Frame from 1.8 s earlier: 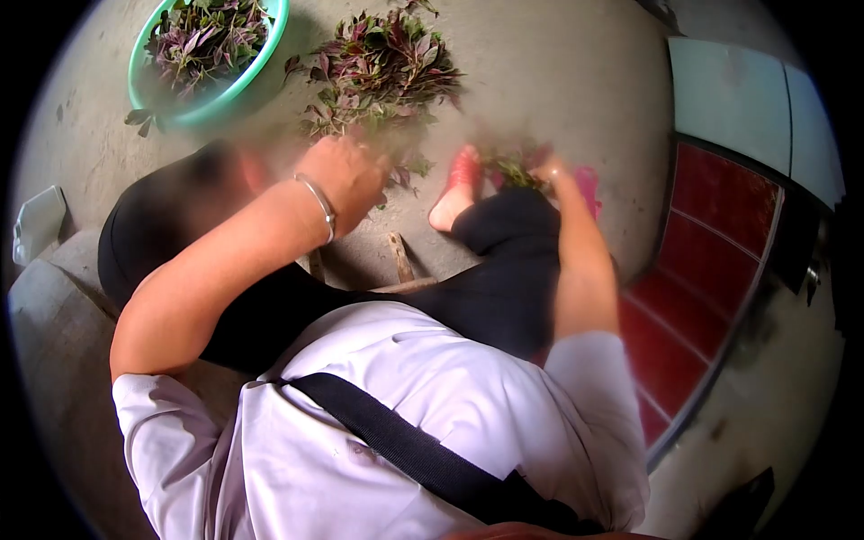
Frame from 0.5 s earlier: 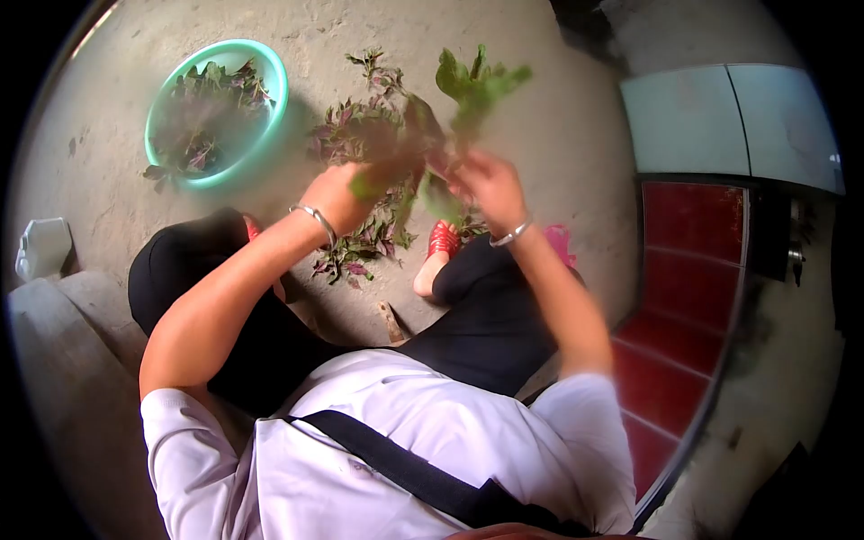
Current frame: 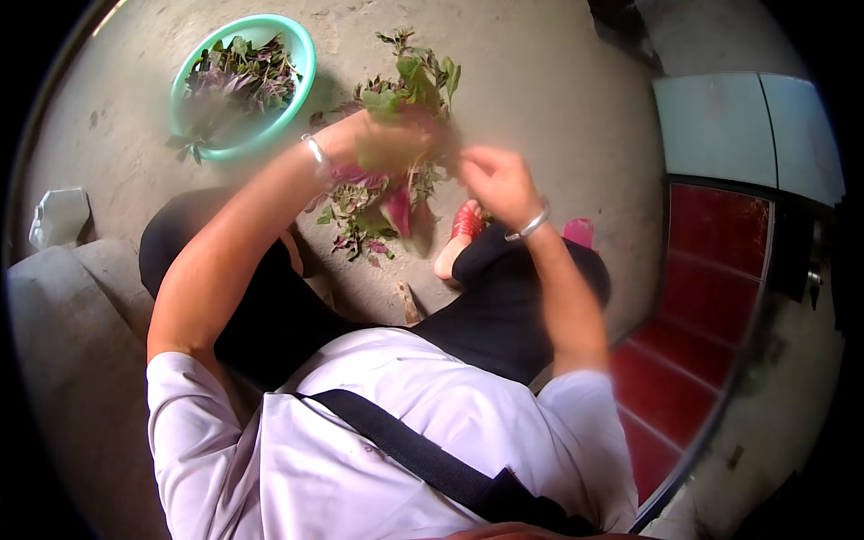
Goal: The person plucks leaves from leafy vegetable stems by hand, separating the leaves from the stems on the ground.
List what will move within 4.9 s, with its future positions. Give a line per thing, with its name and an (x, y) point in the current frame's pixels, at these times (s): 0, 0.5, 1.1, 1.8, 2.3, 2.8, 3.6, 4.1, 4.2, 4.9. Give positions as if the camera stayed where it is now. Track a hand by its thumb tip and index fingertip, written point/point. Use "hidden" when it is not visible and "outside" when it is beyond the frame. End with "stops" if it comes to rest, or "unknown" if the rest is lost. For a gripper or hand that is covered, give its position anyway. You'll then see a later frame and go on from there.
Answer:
leafy green and purple vegetable stem: (412, 135) (425, 146) (500, 108) (458, 97) (468, 114) (466, 120) (437, 124) (425, 151) (424, 152) (436, 125)
left hand: (434, 143)/(429, 144) (431, 159)/(428, 152) (386, 75)/(397, 87) (438, 117)/(437, 118) (436, 128)/(445, 130) (438, 127)/(445, 150) (413, 130)/(414, 129) (432, 153)/(432, 167) (431, 162)/(427, 178) (383, 83)/(388, 97)
right hand: (462, 166)/(455, 160) (468, 163)/(467, 173) (491, 159)/(481, 162) (473, 146)/(453, 146) (483, 137)/(470, 140) (479, 143)/(468, 135) (500, 136)/(486, 133) (476, 147)/(464, 144) (475, 146)/(463, 143) (490, 141)/(483, 148)

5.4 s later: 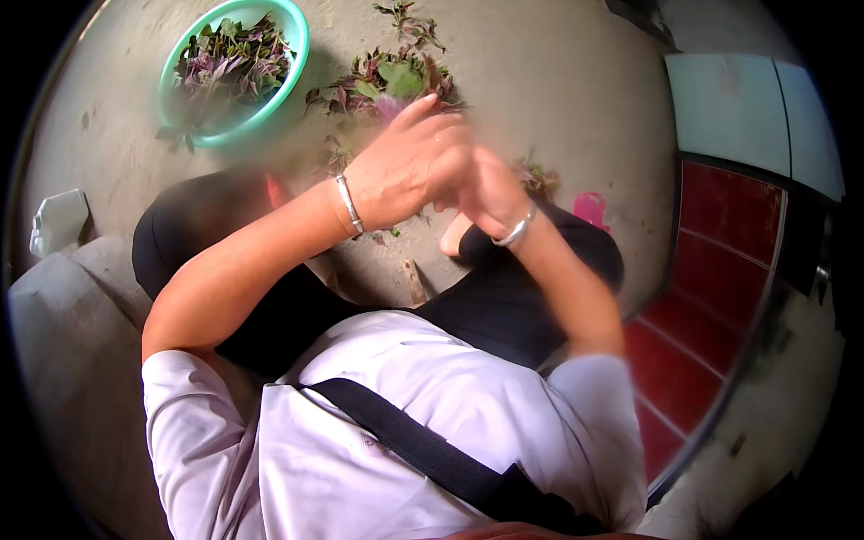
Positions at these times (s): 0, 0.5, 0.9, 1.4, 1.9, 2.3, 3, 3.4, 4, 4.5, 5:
leafy green and purple vegetable stem: (400, 97) (392, 103) (401, 97) (432, 128) (531, 181) (526, 180) (526, 180) hidden hidden hidden hidden
leafy green and purple vegetable stem: hidden hidden hidden hidden hidden hidden (433, 99) (468, 64) (472, 86) (487, 78) (524, 74)
left hand: (444, 182)/(465, 150) (461, 203)/(480, 118) unknown
right hand: (453, 148)/(434, 146) (456, 150)/(431, 141) (450, 151)/(432, 135) (494, 131)/(483, 129) (562, 185)/(562, 181) (467, 144)/(464, 143) (430, 115)/(429, 118) (457, 103)/(455, 97) (461, 141)/(464, 118) (474, 123)/(472, 101) (514, 110)/(506, 100)

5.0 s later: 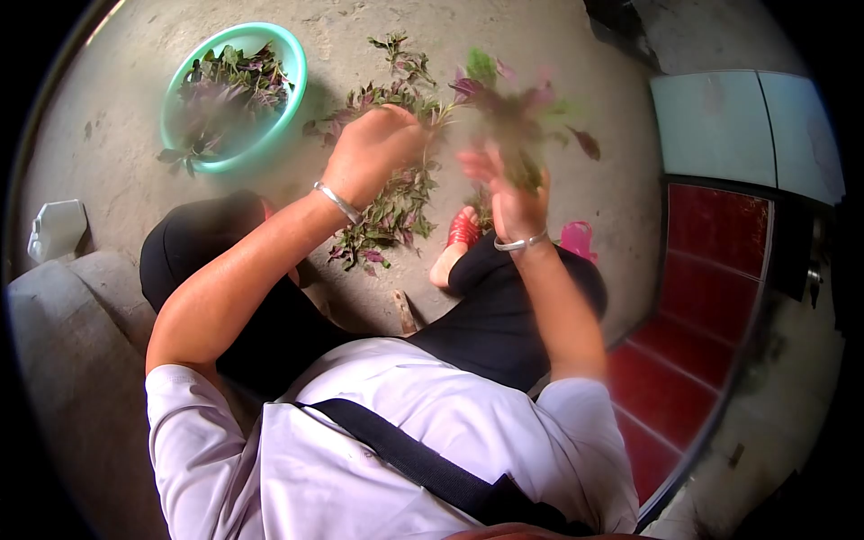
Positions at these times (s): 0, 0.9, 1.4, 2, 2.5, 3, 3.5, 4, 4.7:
leafy green and purple vegetable stem: (506, 115) (479, 108) (492, 104) (457, 127) (458, 147) (461, 135) (470, 136) (467, 127) (441, 130)
left hand: (417, 132)/(418, 131) (425, 162)/(439, 149) (403, 175)/(403, 162) (414, 152)/(415, 149) (397, 132)/(420, 116) (405, 125)/(419, 114) (397, 113)/(402, 118) (393, 111)/(405, 111) (405, 125)/(409, 113)
right hand: (497, 149)/(490, 140) (466, 157)/(458, 145) (476, 157)/(479, 140) (459, 182)/(462, 169) (472, 178)/(467, 163) (474, 178)/(473, 161) (482, 167)/(484, 153) (489, 175)/(485, 156) (473, 181)/(471, 167)

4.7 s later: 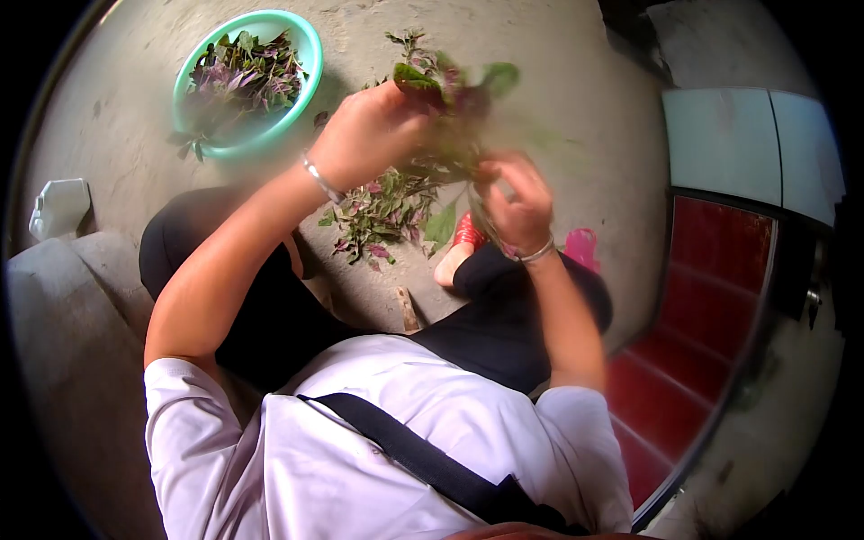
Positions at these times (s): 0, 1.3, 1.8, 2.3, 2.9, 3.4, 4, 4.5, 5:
leafy green and purple vegetable stem: (462, 128) (452, 110) (462, 136) (435, 100) (445, 99) (439, 100) (475, 135) (472, 124) (506, 121)
left hand: (427, 121)/(431, 109) (458, 153)/(466, 158) (443, 172)/(444, 165) (441, 159)/(459, 140) (442, 145)/(456, 139) (446, 154)/(449, 140) (451, 176)/(452, 166) (455, 165)/(458, 163) (432, 154)/(433, 155)
right hand: (489, 181)/(488, 168) (479, 169)/(487, 152) (490, 171)/(493, 155) (468, 176)/(470, 157) (527, 138)/(521, 141) (515, 142)/(514, 141) (472, 170)/(474, 136) (466, 168)/(470, 156) (491, 161)/(489, 150)

